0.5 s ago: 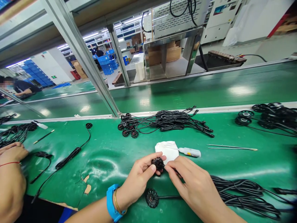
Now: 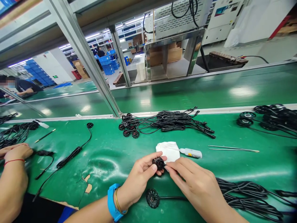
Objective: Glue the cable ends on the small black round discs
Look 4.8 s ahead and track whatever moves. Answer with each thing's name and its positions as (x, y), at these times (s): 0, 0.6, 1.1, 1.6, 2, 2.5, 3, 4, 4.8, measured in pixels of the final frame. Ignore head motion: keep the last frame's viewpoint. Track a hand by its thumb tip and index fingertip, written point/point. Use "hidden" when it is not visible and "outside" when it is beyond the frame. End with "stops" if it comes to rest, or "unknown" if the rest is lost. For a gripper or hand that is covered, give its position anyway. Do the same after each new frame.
small white glue bottle: (192, 153) (192, 153) (192, 153) (192, 153) (192, 153) (192, 153) (192, 153) (192, 153) (201, 144)
left hand: (159, 165)/(164, 153) (161, 166)/(166, 154) (162, 167)/(166, 155) (158, 162)/(163, 152) (161, 166)/(165, 154) (160, 164)/(164, 153) (159, 166)/(163, 153) (166, 175)/(165, 163) (166, 176)/(163, 163)
right hand: (173, 166)/(168, 168) (170, 167)/(167, 172) (168, 167)/(167, 173) (172, 167)/(164, 166) (170, 166)/(166, 167) (170, 166)/(167, 169) (170, 167)/(169, 170) (167, 171)/(167, 174) (189, 140)/(188, 141)

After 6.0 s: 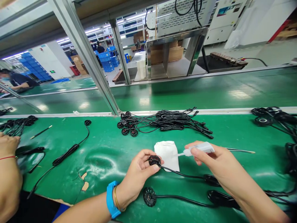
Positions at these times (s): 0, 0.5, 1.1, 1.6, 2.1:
small white glue bottle: (200, 149) (196, 153) (207, 145) (189, 155) (190, 154)
right hand: (189, 148)/(187, 152) (184, 153)/(182, 156) (194, 144)/(193, 142) (184, 152)/(183, 146) (169, 172)/(165, 173)

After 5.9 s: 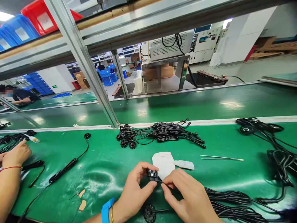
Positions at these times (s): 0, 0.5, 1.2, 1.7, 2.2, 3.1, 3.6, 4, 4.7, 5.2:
black round disc with cable: (153, 175) (153, 178) (148, 200) stops
black round disc with cable: hidden hidden (120, 141) (122, 144) (123, 144) (116, 143) (145, 161) (146, 163) (151, 169) (148, 175)
left hand: (155, 184)/(156, 172) (155, 183)/(161, 175) (121, 144)/(121, 136) (126, 142)/(124, 142) (129, 142)/(126, 139) (123, 142)/(122, 136) (148, 168)/(150, 155) (151, 171)/(149, 157) (151, 172)/(156, 161) (147, 161)/(159, 172)
right hand: (167, 183)/(167, 189) (166, 185)/(164, 191) (172, 143)/(171, 146) (168, 142)/(167, 145) (166, 145)/(156, 145) (174, 174)/(165, 168) (205, 190)/(205, 190) (155, 175)/(154, 173) (170, 175)/(165, 177) (169, 178)/(161, 175)

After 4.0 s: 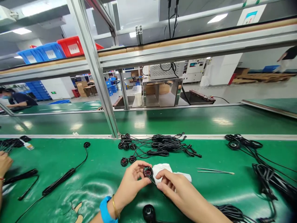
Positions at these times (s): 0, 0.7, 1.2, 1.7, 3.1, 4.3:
black round disc with cable: (148, 172) (153, 178) (151, 184) (153, 187) (153, 184) (153, 180)
left hand: (153, 181)/(151, 166) (154, 180)/(158, 170) (150, 170)/(160, 183) (155, 178)/(160, 183) (158, 186)/(160, 179) (155, 179)/(156, 169)
right hand: (157, 185)/(155, 183) (171, 183)/(167, 186) (170, 186)/(163, 183) (170, 189)/(164, 193) (163, 189)/(161, 193) (165, 184)/(161, 186)

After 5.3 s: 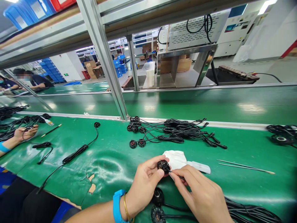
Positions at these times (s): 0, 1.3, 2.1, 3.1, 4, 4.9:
black round disc with cable: (163, 167) (165, 167) (164, 172) (165, 173) (163, 166) (163, 165)
small white glue bottle: (200, 167) (200, 167) (200, 167) (205, 158) (210, 155) (205, 161)
left hand: (167, 170)/(168, 156) (169, 170)/(170, 159) (172, 180)/(165, 168) (171, 179)/(166, 167) (169, 170)/(165, 160) (169, 170)/(166, 160)
right hand: (177, 174)/(174, 176) (178, 175)/(174, 179) (175, 180)/(173, 183) (200, 159)/(194, 156) (201, 152)/(197, 154) (196, 160)/(192, 163)

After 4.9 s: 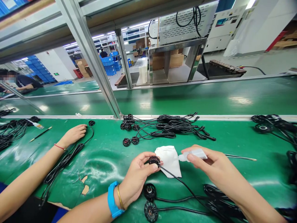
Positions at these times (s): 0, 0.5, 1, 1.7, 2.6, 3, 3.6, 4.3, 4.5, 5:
black round disc with cable: (154, 161) (154, 162) (154, 163) (154, 163) (155, 167) (155, 168) (157, 166) (155, 161) (154, 162) (155, 164)
small white glue bottle: (194, 155) (204, 147) (190, 156) (187, 156) stops
metal tweezers: (234, 157) (234, 157) (234, 157) (234, 157) (234, 157) (234, 157) (234, 157) (234, 157) (233, 155) (213, 154)
left hand: (160, 165)/(157, 156) (159, 165)/(157, 157) (159, 167)/(158, 158) (162, 168)/(159, 158) (160, 174)/(162, 164) (158, 174)/(161, 162) (165, 174)/(160, 158) (160, 166)/(158, 151) (160, 166)/(158, 155) (162, 170)/(160, 159)
right hand: (185, 154)/(182, 157) (195, 146)/(191, 146) (185, 155)/(185, 153) (167, 170)/(164, 169) (165, 174)/(164, 176) (165, 172)/(167, 177) (163, 169)/(171, 177) (177, 159)/(176, 163) (238, 156)/(229, 153) (191, 154)/(188, 153)

